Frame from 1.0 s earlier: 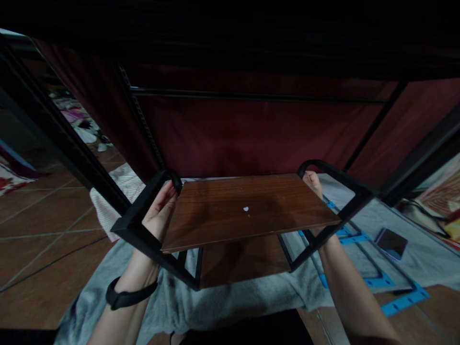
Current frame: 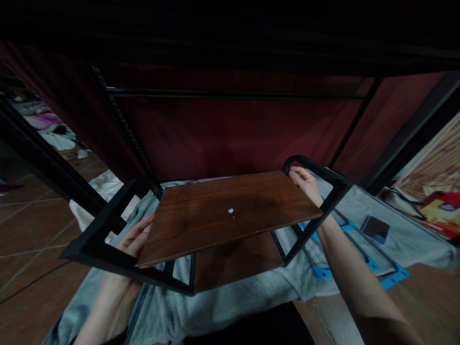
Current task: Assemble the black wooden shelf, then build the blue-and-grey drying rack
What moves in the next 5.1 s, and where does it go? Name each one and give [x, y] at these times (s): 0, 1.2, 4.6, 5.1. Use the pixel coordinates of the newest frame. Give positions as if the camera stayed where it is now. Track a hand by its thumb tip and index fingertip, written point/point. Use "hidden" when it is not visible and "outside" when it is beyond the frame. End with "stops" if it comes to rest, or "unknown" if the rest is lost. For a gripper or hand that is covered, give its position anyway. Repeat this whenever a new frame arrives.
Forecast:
right hand: [290, 172]/[289, 171] [289, 169]/[288, 176] [304, 216]/[299, 212] [306, 220]/[299, 219]

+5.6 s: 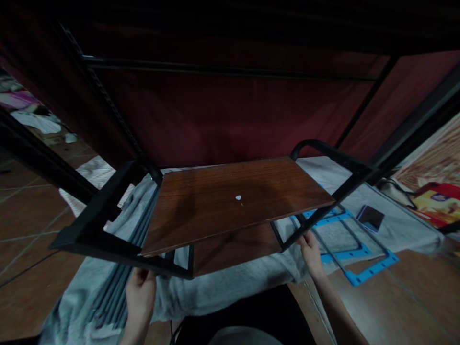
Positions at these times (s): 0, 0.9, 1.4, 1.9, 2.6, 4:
black-framed wooden shelf: [237, 211] [238, 209] [227, 206] [230, 205] [232, 204] [238, 203]
left hand: [159, 263]/[155, 262] [178, 280]/[181, 274] [183, 275]/[185, 272] [184, 276]/[184, 276] [186, 278]/[185, 280] [191, 272]/[186, 282]

